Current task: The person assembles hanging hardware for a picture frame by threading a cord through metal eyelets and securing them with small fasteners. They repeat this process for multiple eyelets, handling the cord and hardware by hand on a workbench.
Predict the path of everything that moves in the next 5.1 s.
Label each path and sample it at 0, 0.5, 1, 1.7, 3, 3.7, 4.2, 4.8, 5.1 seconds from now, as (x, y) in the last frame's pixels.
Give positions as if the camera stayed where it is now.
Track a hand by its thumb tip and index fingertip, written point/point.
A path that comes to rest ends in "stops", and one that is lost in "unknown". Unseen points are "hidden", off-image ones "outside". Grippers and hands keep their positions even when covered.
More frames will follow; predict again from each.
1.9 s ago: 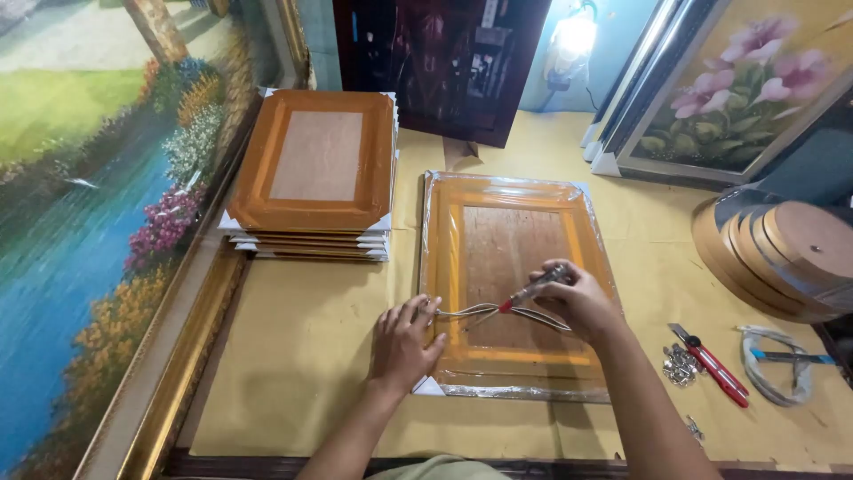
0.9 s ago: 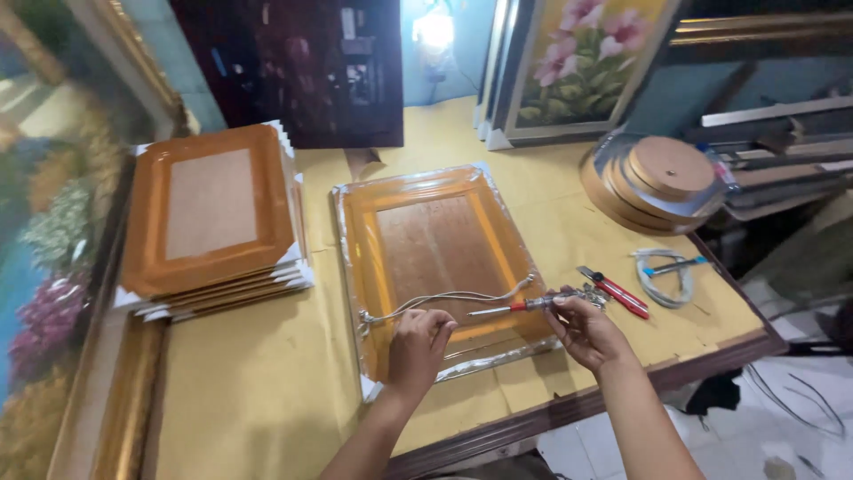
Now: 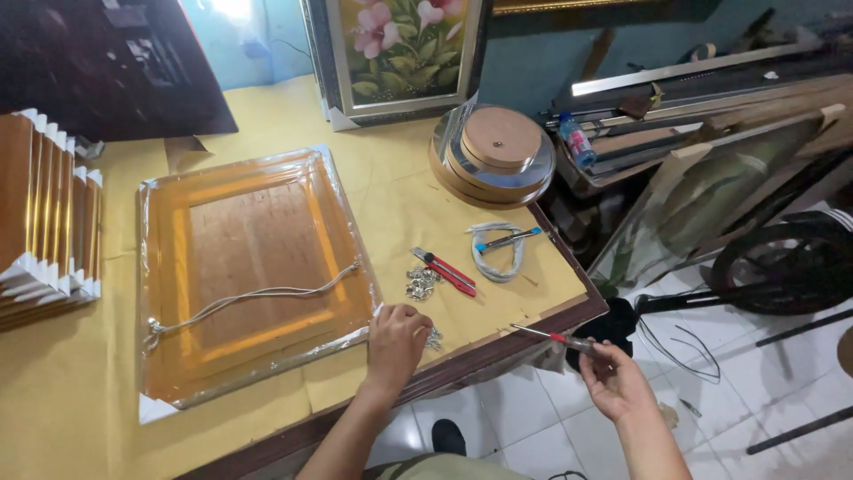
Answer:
screwdriver with red and dark handle: (565, 341) (506, 297) (462, 302) (458, 295) stops
length of white hanging cord: (253, 293) (253, 293) (253, 293) (259, 294) (318, 296) (309, 297) (318, 303) stops
small metal eyelet hanger: (152, 331) (152, 331) (152, 331) (154, 328) (266, 244) (284, 254) (277, 254) (281, 258) (263, 254)
small metal eyelet hanger: (356, 267) (356, 267) (356, 267) (339, 282) hidden hidden hidden hidden hidden
left hand: (429, 326)/(428, 327) (391, 332)/(392, 323) (273, 359)/(272, 348) (134, 338)/(142, 322) (245, 243)/(244, 236) (253, 252)/(257, 250) (243, 261)/(243, 259) (249, 271)/(243, 244) (236, 261)/(225, 233)
right hand: (598, 346)/(607, 346) (535, 294)/(543, 293) (481, 307)/(486, 300) (294, 303)/(299, 296) (265, 234)/(269, 240) (282, 247)/(280, 250) (269, 247)/(274, 242) (287, 257)/(283, 245) (281, 235)/(285, 220)

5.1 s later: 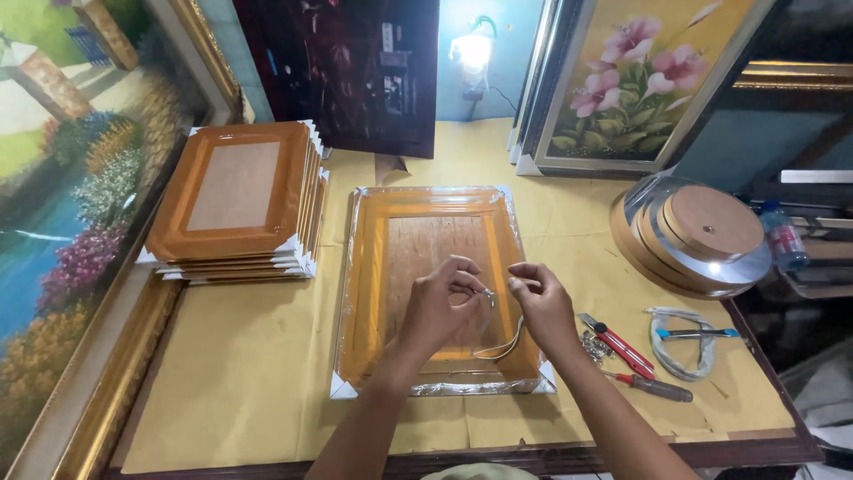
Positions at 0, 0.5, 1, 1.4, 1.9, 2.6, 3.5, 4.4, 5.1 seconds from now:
length of white hanging cord: (501, 349) (484, 342) (486, 335) (486, 334) (488, 336) (483, 331) (478, 336) (462, 342) (468, 343)
left hand: (479, 301)/(478, 274) (473, 296)/(474, 271) (481, 287)/(474, 271) (482, 282)/(465, 269) (477, 286)/(462, 270) (481, 289)/(468, 277) (479, 302)/(474, 282) (470, 297)/(466, 274) (460, 315)/(462, 309)
right hand: (511, 283)/(512, 269) (484, 301)/(485, 286) (489, 293)/(496, 281) (498, 286)/(511, 291) (504, 285)/(517, 290) (496, 285)/(509, 298) (491, 301)/(508, 312) (497, 291)/(510, 300) (479, 311)/(474, 297)

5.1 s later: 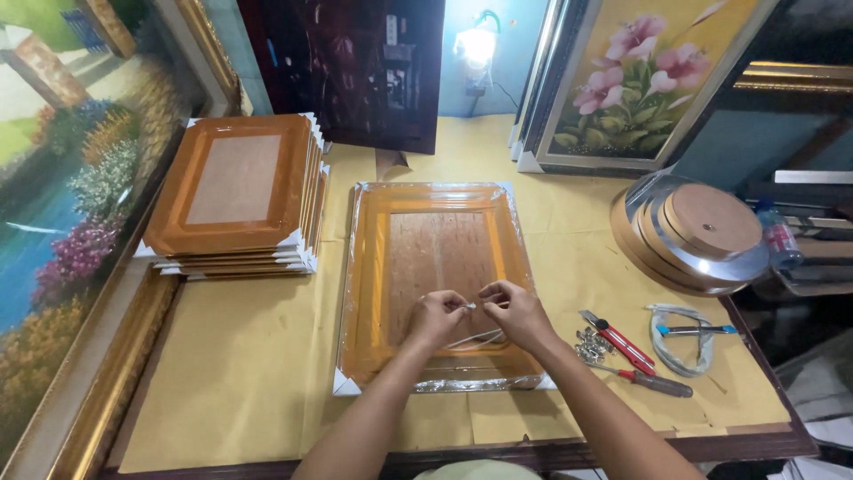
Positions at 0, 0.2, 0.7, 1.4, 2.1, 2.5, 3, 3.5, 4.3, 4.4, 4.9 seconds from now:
length of white hanging cord: (473, 340) (476, 345) (483, 339) (478, 337) (487, 336) (487, 325) (478, 325) (460, 326) (409, 310) stops
small metal eyelet hanger: (471, 305) (478, 293) (477, 286) (483, 286) (478, 282) (491, 281) (484, 295) (542, 307) (501, 313) (505, 309) (511, 309)
left hand: (465, 312)/(467, 306) (472, 298)/(475, 289) (475, 292)/(472, 290) (480, 286)/(481, 286) (474, 276)/(476, 279) (481, 285)/(473, 281) (481, 300)/(485, 293) (430, 295)/(428, 295) (491, 319)/(493, 316) (500, 315)/(502, 316) (507, 308)/(509, 305)
right hand: (486, 308)/(479, 294) (484, 301)/(477, 282) (481, 289)/(476, 282) (489, 291)/(489, 284) (501, 283)/(501, 277) (517, 279)/(516, 276) (487, 299)/(481, 294) (542, 311)/(539, 306) (509, 317)/(508, 313) (509, 315)/(508, 309) (518, 316)/(514, 309)

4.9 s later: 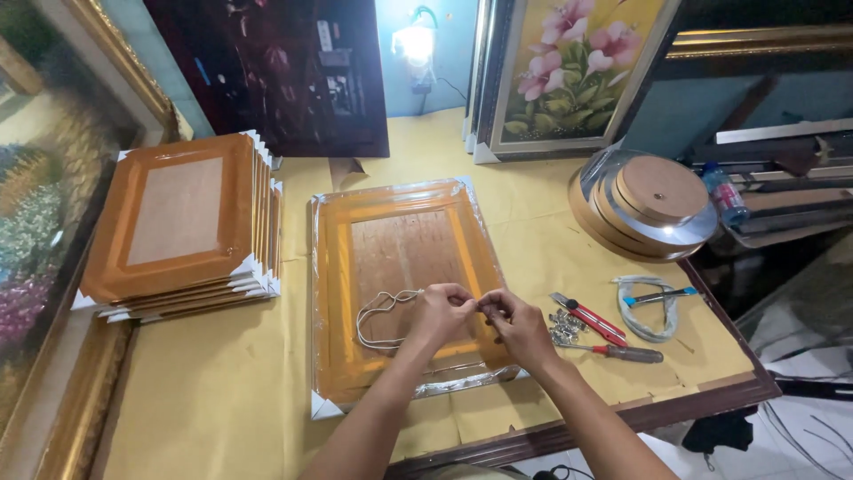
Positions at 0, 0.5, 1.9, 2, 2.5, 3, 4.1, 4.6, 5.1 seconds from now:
length of white hanging cord: (380, 319) (380, 319) (403, 322) (421, 326) (454, 330) (443, 266) (539, 241) (559, 243) (564, 235)
small metal eyelet hanger: (477, 305) (462, 316) hidden hidden hidden hidden hidden hidden hidden
left hand: (472, 305)/(474, 302) (457, 321)/(460, 316) (288, 320)/(297, 323) (332, 313)/(331, 316) (427, 280)/(427, 271) (413, 277)/(425, 289) (453, 167)/(457, 166) (515, 164)/(513, 165) (516, 153)/(515, 158)
right hand: (485, 311)/(481, 305) (465, 327)/(465, 318) (605, 272)/(623, 277) (568, 265)/(582, 263) (459, 269)/(447, 278) (476, 242)/(479, 245) (614, 301)/(616, 307) (606, 288)/(609, 297) (634, 273)/(626, 276)

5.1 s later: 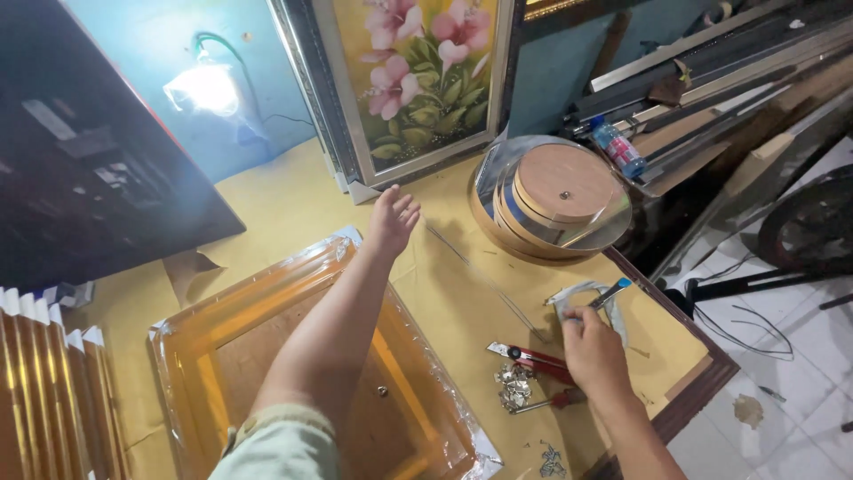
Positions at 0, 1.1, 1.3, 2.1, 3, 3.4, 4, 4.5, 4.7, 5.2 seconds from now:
screwdriver with red and dark handle: (565, 399) (565, 399) (565, 399) (565, 399) (573, 410) (562, 353) (574, 384) stops
small metal eyelet hanger: (382, 392) (382, 392) (380, 382) (355, 462) hidden hidden hidden hidden hidden hidden
small metal eyelet hanger: hidden (335, 473) outside outside (456, 444) (482, 432) (455, 448) (458, 453) (448, 458) (448, 452)
pile of small metal hangers: (516, 385) (516, 385) (516, 385) (516, 385) (516, 385) (516, 385) (516, 385) (508, 388) (507, 401) (508, 392)
left hand: (394, 190)/(396, 189) outside outside/(315, 478) outside (460, 453)/(457, 449) (482, 441)/(479, 430) (456, 454)/(455, 449) (459, 462)/(459, 454) (446, 463)/(447, 457) (447, 461)/(447, 453)
right hand: (572, 320)/(563, 318) (343, 456)/(336, 441) (384, 403)/(367, 386) (346, 474)/outside (587, 415)/(569, 398) (571, 365)/(554, 345) (535, 474)/(530, 460) (518, 427)/(520, 419) (500, 439)/(503, 413) (554, 339)/(543, 347)

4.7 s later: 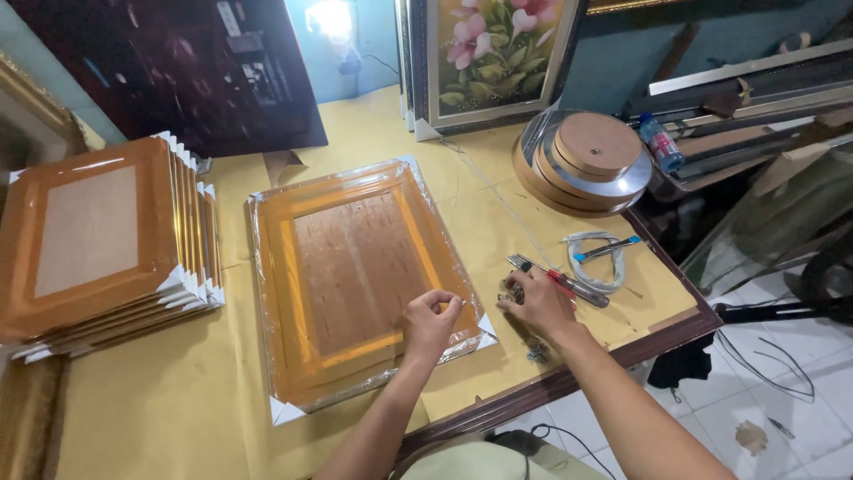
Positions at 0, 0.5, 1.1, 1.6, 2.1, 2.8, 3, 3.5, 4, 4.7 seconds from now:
small metal eyelet hanger: (460, 300) (461, 298) (428, 288) (394, 289) (408, 270) stops
left hand: (458, 302)/(459, 301) (459, 302)/(460, 299) (424, 292)/(427, 286) (392, 292)/(398, 285) (404, 279)/(405, 267) (397, 274)/(401, 264) (398, 273)/(400, 265) (397, 283)/(400, 279) (400, 281)/(400, 275) (400, 272)/(399, 266)
right hand: (501, 307)/(507, 291) (559, 244)/(550, 253) (434, 292)/(428, 280) (403, 293)/(397, 278) (414, 276)/(417, 271) (404, 266)/(405, 275) (403, 266)/(405, 276) (407, 272)/(410, 278) (403, 271)/(411, 275) (409, 267)/(404, 270)

